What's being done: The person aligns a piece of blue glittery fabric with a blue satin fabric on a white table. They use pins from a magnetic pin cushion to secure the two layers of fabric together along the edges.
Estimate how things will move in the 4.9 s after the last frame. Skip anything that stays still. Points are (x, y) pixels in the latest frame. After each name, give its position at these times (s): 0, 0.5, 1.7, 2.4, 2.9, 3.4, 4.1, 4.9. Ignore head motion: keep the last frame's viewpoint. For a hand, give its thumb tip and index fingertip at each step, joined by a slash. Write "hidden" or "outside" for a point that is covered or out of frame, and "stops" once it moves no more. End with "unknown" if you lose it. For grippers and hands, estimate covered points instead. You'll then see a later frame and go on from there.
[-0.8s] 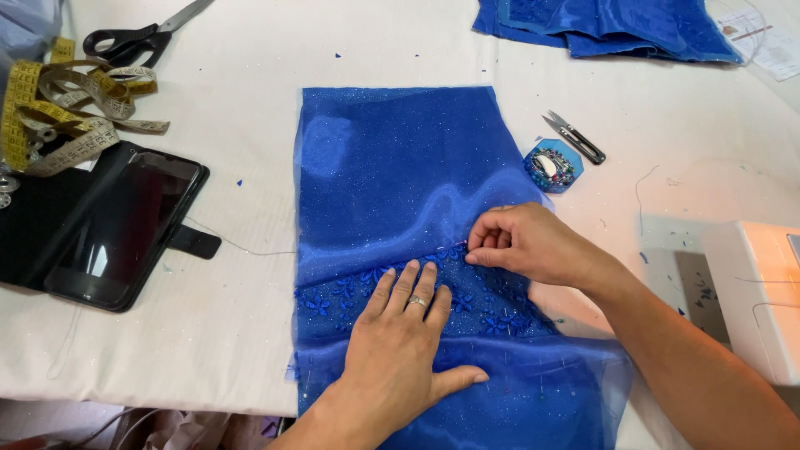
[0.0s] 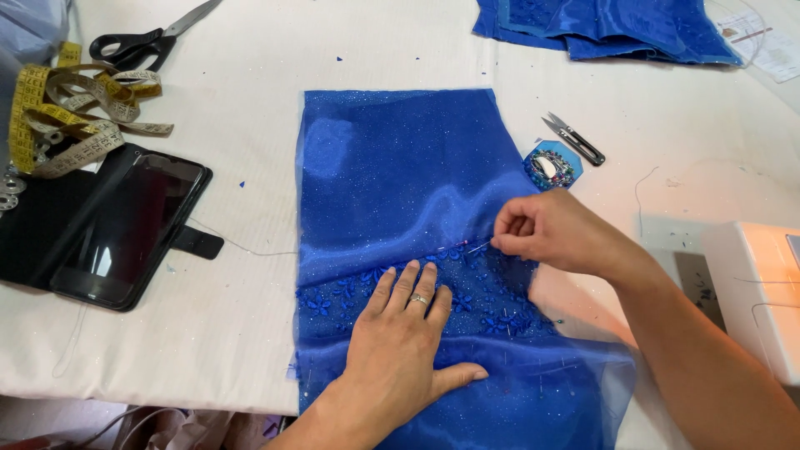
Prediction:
straight sewing pin: (480, 246) (504, 225) (468, 241) (416, 261) hidden hidden (417, 253) (409, 254)
left hand: (489, 374)/(446, 287) (520, 384)/(472, 281) (495, 402)/(438, 289) (479, 367)/(409, 267) (476, 340)/(408, 254) (479, 333)/(410, 254) (462, 333)/(393, 258) (462, 331)/(391, 257)
right hand: (495, 244)/(499, 249) (516, 221)/(501, 216) (483, 238)/(478, 244) (430, 254)/(419, 261) (432, 242)/(422, 247) (437, 250)/(427, 257) (430, 250)/(422, 253) (430, 252)/(424, 250)

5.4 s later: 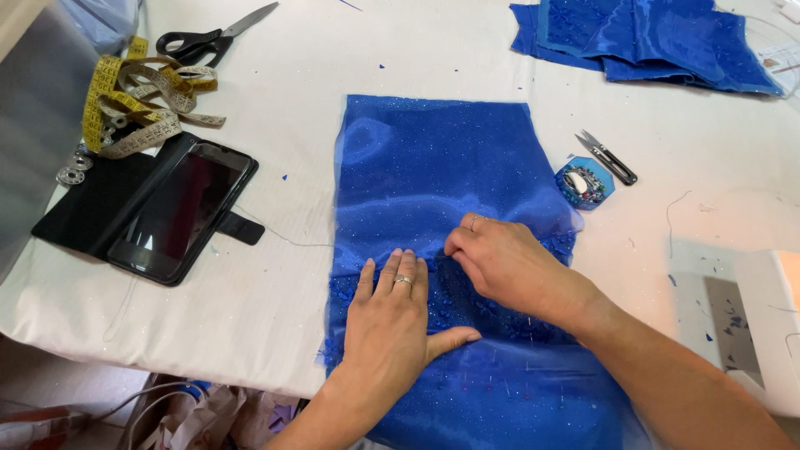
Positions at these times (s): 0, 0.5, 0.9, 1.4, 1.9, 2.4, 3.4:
left hand: (480, 336)/(416, 259) (479, 336)/(415, 259) (480, 335)/(415, 259) (478, 337)/(414, 259) (478, 336)/(415, 258) (477, 333)/(415, 259) (332, 237)/(318, 222)
right hand: (456, 255)/(452, 253) (454, 255)/(447, 253) (462, 260)/(450, 254) (452, 254)/(446, 254) (450, 253)/(442, 256) (447, 253)/(439, 255) (465, 274)/(451, 250)

